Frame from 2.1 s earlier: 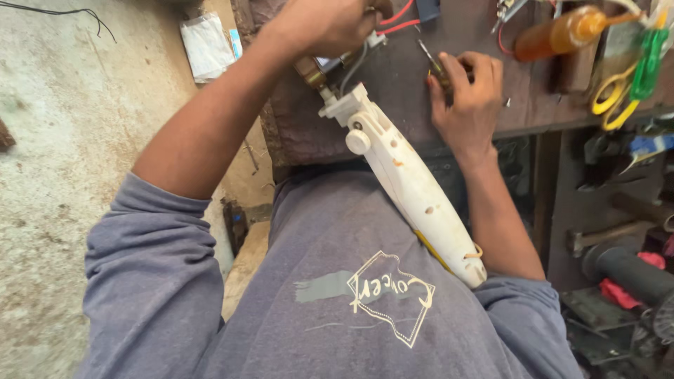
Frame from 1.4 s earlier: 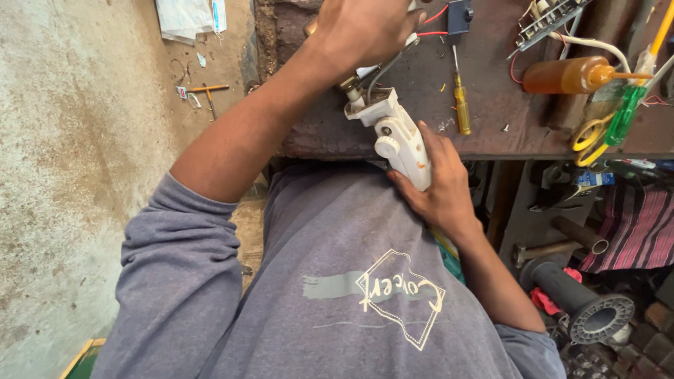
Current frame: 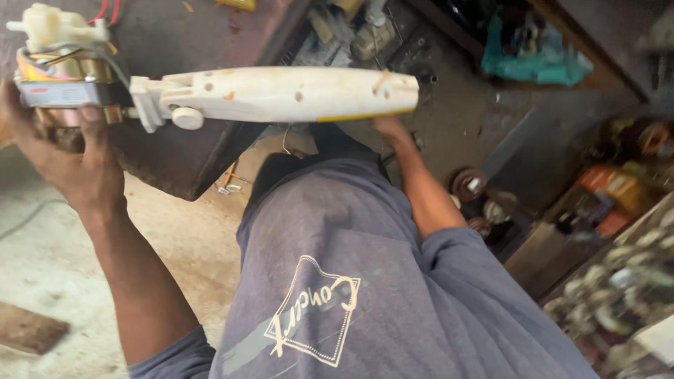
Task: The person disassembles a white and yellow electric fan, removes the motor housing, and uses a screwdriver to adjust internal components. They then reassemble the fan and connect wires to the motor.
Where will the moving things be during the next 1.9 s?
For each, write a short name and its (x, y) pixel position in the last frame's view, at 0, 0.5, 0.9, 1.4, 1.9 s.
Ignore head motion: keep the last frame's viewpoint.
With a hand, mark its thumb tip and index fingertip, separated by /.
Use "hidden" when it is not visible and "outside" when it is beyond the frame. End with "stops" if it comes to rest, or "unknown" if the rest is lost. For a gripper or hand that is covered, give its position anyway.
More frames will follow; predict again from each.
white and yellow fan body with motor: (216, 97) (263, 28) stops
cream power cord: (286, 139) (328, 150) (340, 155) (250, 175) (249, 178)
left hand: (95, 122)/(10, 93) (270, 151)/(294, 145) (166, 215)/(179, 209) (258, 207)/(269, 206) (126, 242)/(144, 221)
right hand: (356, 102)/(357, 84) (350, 117)/(342, 120) (470, 65)/(479, 58) (169, 189)/(171, 177) (279, 172)/(275, 174)

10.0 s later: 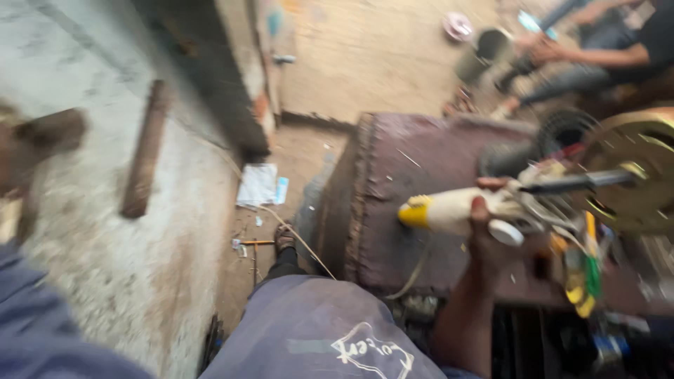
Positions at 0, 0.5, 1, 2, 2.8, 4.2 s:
white and yellow fan body with motor: (505, 208) (507, 203) (494, 195) (502, 201) (490, 189) (485, 179)
right hand: (477, 202)/(544, 192) (476, 191)/(544, 182) (466, 185)/(535, 175) (470, 190)/(530, 180) (456, 182)/(494, 173) (451, 173)/(490, 159)

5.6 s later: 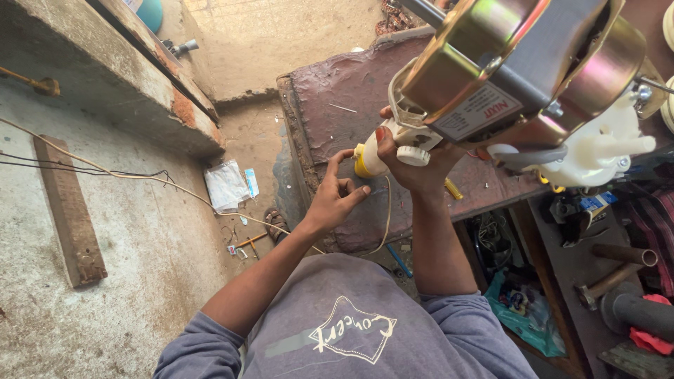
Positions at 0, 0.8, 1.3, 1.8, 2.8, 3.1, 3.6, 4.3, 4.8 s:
right hand: (384, 130)/(436, 100) (381, 129)/(409, 101) (386, 127)/(414, 101) (389, 124)/(422, 95) (391, 126)/(438, 94) (392, 127)/(441, 96) (391, 127)/(438, 105) (392, 126)/(435, 91) (392, 127)/(430, 94)

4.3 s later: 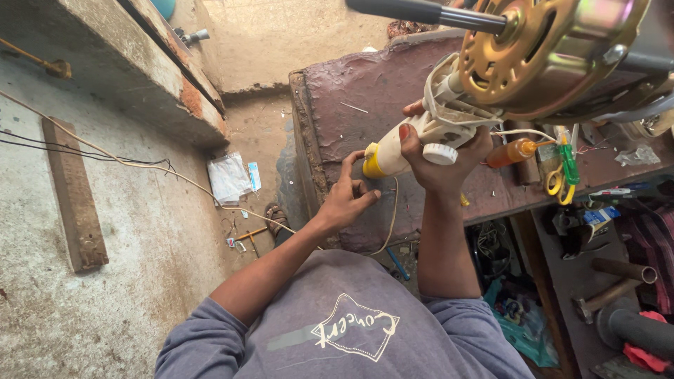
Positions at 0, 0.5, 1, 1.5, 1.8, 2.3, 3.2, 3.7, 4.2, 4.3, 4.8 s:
white and yellow fan body with motor: (442, 119) (442, 121) (443, 122) (443, 123) (445, 123) (446, 123) stops
right hand: (406, 127)/(451, 94) (406, 128)/(447, 97) (407, 129)/(445, 97) (407, 131)/(445, 98) (408, 130)/(450, 97) (410, 130)/(459, 98) (411, 130)/(461, 98) (417, 130)/(465, 96) (413, 127)/(459, 94) (413, 128)/(457, 94) (411, 130)/(473, 99)

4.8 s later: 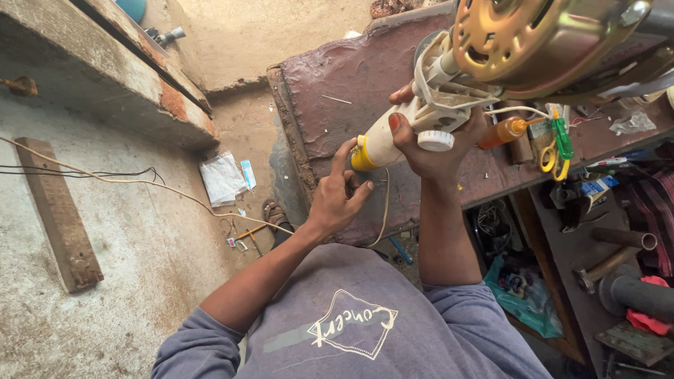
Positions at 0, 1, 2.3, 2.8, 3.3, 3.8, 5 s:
white and yellow fan body with motor: (436, 106) (426, 107) (419, 108) (420, 107) (421, 107) (422, 107) hidden
right hand: (395, 117)/(457, 79) (387, 117)/(426, 82) (384, 116)/(417, 82) (386, 116)/(418, 82) (385, 116)/(418, 82) (387, 115)/(431, 79) (416, 110)/(469, 78)

